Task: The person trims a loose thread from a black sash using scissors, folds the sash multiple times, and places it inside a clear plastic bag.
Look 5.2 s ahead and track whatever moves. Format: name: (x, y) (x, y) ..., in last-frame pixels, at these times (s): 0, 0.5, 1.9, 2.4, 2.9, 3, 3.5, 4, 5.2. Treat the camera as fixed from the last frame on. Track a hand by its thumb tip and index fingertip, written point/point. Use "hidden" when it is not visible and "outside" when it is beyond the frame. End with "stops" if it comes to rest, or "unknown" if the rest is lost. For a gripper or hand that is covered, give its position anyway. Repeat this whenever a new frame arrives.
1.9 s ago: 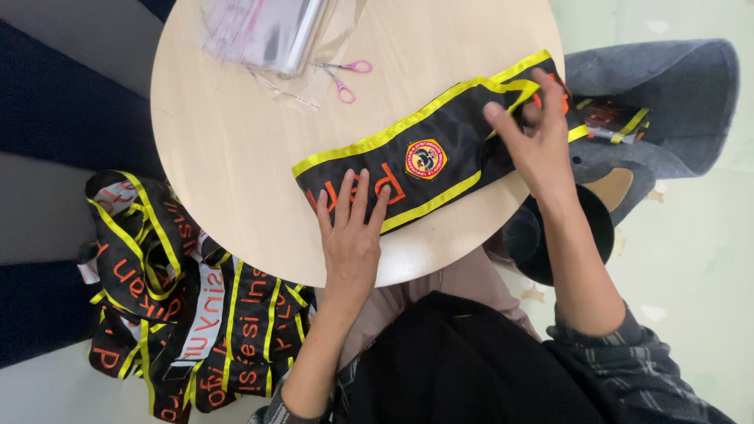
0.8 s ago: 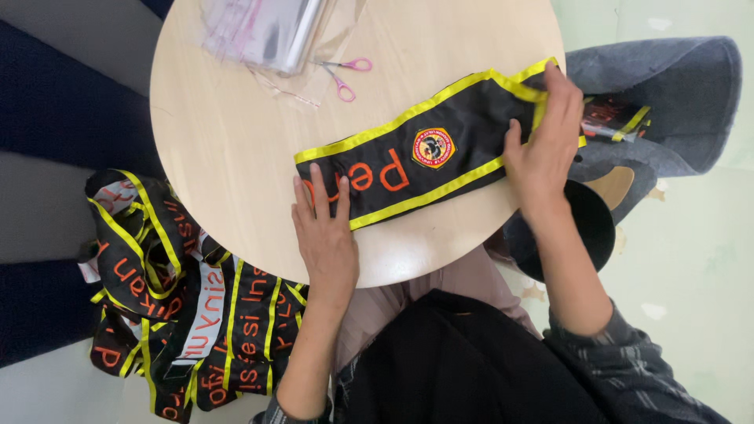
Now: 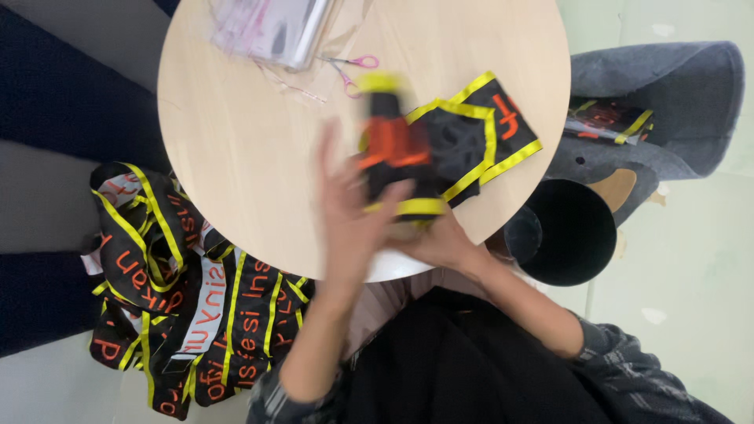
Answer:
black sash with yellow trim and orange lettering: (434, 147) (464, 133) (384, 212) (381, 229) (400, 238) (387, 203) (382, 204) (388, 147) (388, 152)
left hand: (417, 191)/(349, 133) (421, 181)/(373, 159) (343, 207)/(337, 205) (352, 219)/(351, 215) (359, 216)/(351, 205) (341, 198)/(329, 193) (342, 198)/(331, 193) (334, 95)/(335, 71) (274, 43)/(276, 37)
right hand: (376, 255)/(402, 158) (431, 159)/(426, 142) (561, 98)/(549, 92) (497, 131)/(472, 158) (497, 123)/(395, 159) (512, 112)/(417, 129) (421, 200)/(410, 171) (431, 166)/(430, 144) (437, 168)/(425, 149)

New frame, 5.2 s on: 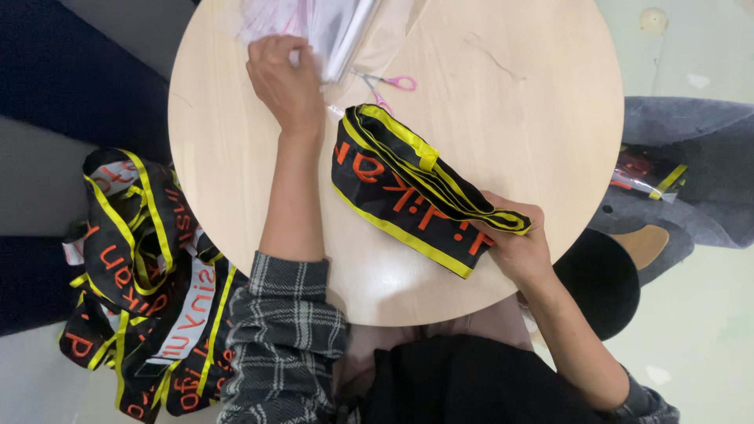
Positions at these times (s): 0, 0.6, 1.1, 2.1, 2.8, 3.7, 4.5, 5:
black sash with yellow trim and orange lettering: (418, 191) (420, 198) (419, 200) (429, 194) (538, 241) (546, 262) (533, 279) (524, 275)
clear plastic bag: (304, 29) (311, 36) (309, 39) (343, 53) (344, 203) (346, 232) (349, 237) (339, 240)
left hand: (304, 51)/(308, 45) (310, 44)/(290, 41) (311, 34)/(280, 24) outside (423, 283)/(413, 273) (402, 264)/(402, 258) (413, 266)/(410, 260) (410, 264)/(409, 259)
right hand: (471, 216)/(460, 192) (471, 222)/(456, 198) (472, 224)/(460, 199) (465, 226)/(468, 209) (562, 288)/(580, 261) (567, 314)/(594, 290) (559, 322)/(580, 303) (553, 324)/(575, 300)

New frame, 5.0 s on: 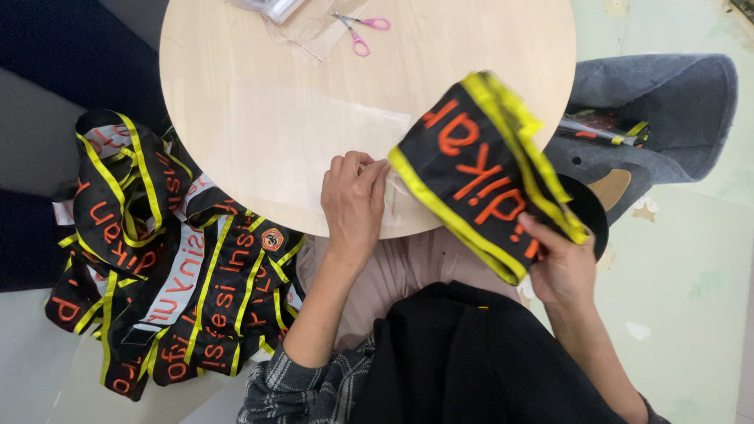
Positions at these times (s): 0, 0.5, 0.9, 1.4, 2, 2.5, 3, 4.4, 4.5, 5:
black sash with yellow trim and orange lettering: (489, 174) (503, 173) (494, 173) (496, 172) (512, 168) (498, 173) (522, 164) (491, 179) stops
clear plastic bag: (318, 144) (300, 158) (291, 160) (305, 142) (374, 125) (400, 141) (238, 129) (323, 159) (320, 151) (313, 148)
left hand: (384, 167)/(384, 165) (378, 167)/(382, 161) (374, 163)/(378, 159) (381, 156)/(378, 150) (412, 113)/(376, 83) (362, 164)/(337, 136) (221, 156)/(219, 159) (398, 152)/(403, 143) (402, 150)/(406, 143) (393, 147)/(395, 139)
right hand: (516, 215)/(535, 192) (528, 213)/(548, 195) (522, 211)/(539, 192) (524, 211)/(540, 195) (538, 213)/(558, 189) (525, 215)/(542, 195) (548, 214)/(567, 203) (518, 217)/(529, 199) (516, 215)/(523, 197) (520, 216)/(518, 210)

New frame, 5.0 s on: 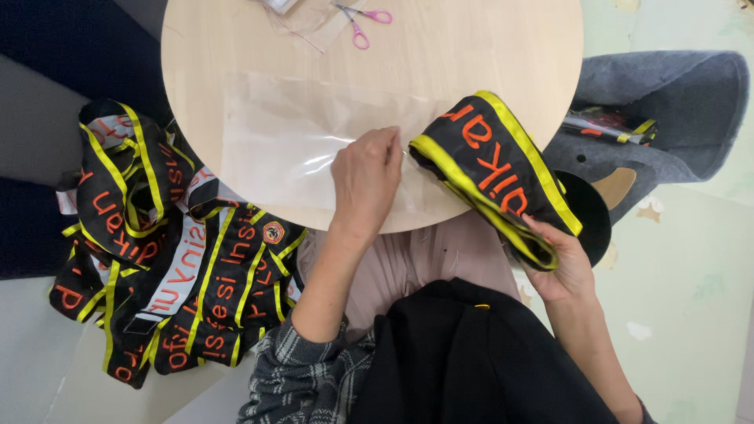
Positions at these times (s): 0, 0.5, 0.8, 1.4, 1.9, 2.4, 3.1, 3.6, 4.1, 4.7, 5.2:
black sash with yellow trim and orange lettering: (495, 174) (499, 178) (499, 178) (503, 187) (508, 178) (489, 175) (493, 171) (471, 158) (479, 147) (474, 138) (462, 147)
clear plastic bag: (312, 141) (274, 137) (274, 137) (274, 137) (274, 137) (280, 135) (316, 117) (297, 121) (279, 111) (278, 108) (289, 104)
left hand: (393, 141)/(396, 134) (444, 174)/(454, 157) (455, 173)/(453, 175) (494, 166)/(457, 87) (427, 128)/(401, 86) (364, 133)/(360, 127) (385, 156)/(377, 144) (358, 147)/(360, 149) (345, 134)/(347, 139) (337, 168)/(349, 133) (333, 175)/(349, 137)
right hand: (520, 214)/(519, 208) (539, 219)/(527, 204) (538, 222)/(520, 206) (530, 231)/(492, 218) (534, 227)/(509, 203) (513, 213)/(511, 200) (518, 211)/(536, 192) (498, 198)/(514, 181) (506, 186)/(526, 168) (502, 180)/(521, 163) (491, 183)/(508, 163)

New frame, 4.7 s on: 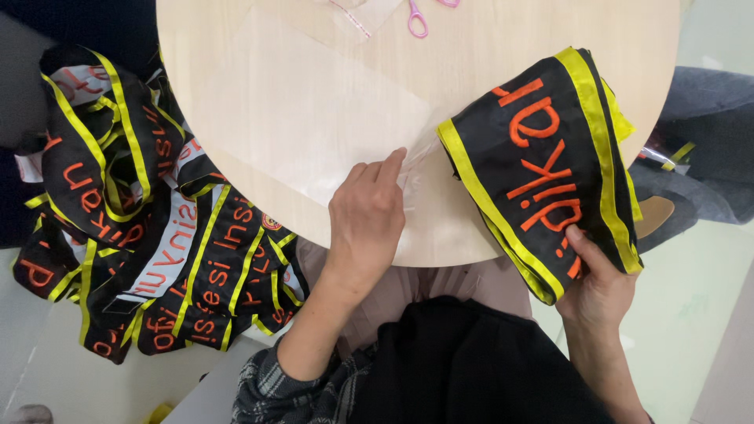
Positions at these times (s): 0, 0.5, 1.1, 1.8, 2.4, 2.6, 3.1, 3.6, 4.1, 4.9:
black sash with yellow trim and orange lettering: (542, 172) (526, 180) (538, 175) (529, 193) (519, 210) (521, 208) (516, 208) (499, 221) (480, 234) (470, 210)
clear plastic bag: (320, 115) (335, 112) (349, 109) (324, 107) (327, 112) (327, 109) (327, 111) (327, 125) (349, 105) (363, 80)
left hand: (379, 189)/(400, 151) (375, 198)/(400, 156) (375, 184)/(389, 170) (380, 182)/(388, 172) (391, 185)/(392, 182) (401, 181)/(396, 178) (392, 175)/(391, 180) (398, 167)/(399, 172) (416, 160)/(409, 139) (382, 193)/(320, 163)
right hand: (571, 230)/(594, 211) (557, 229)/(578, 208) (570, 225)/(589, 207) (572, 240)/(583, 215) (550, 255)/(577, 224) (551, 253)/(575, 224) (556, 250)/(571, 224) (530, 260)/(543, 239) (516, 275)/(509, 259) (504, 254)/(516, 224)

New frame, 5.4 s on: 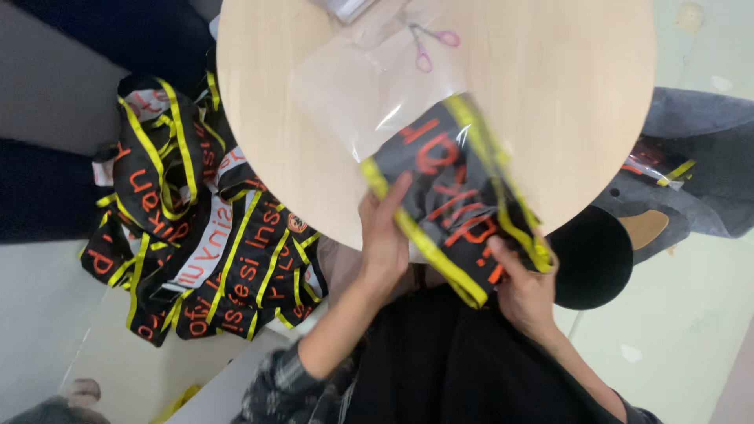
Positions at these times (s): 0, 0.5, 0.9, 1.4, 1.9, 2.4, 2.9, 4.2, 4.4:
black sash with yellow trim and orange lettering: (457, 198) (433, 161) (405, 136) (393, 140) (390, 145) (389, 149) (394, 150) (392, 147) (395, 143)
clear plastic bag: (401, 118) (435, 169) (408, 145) (396, 150) (391, 155) (391, 158) (396, 160) (394, 158) (396, 153)
left hand: (417, 178)/(409, 169) (472, 197)/(448, 183) (428, 188)/(412, 167) (372, 215)/(336, 168) (349, 232)/(332, 197) (350, 239)/(325, 198) (360, 240)/(332, 197) (356, 249)/(336, 202) (350, 242)/(334, 202)
right hand: (488, 241)/(506, 214) (446, 212)/(455, 198) (441, 219)/(436, 209) (381, 197)/(371, 156) (344, 260)/(351, 247) (342, 256)/(353, 250) (438, 250)/(450, 249) (357, 261)/(366, 256) (390, 265)/(397, 261)

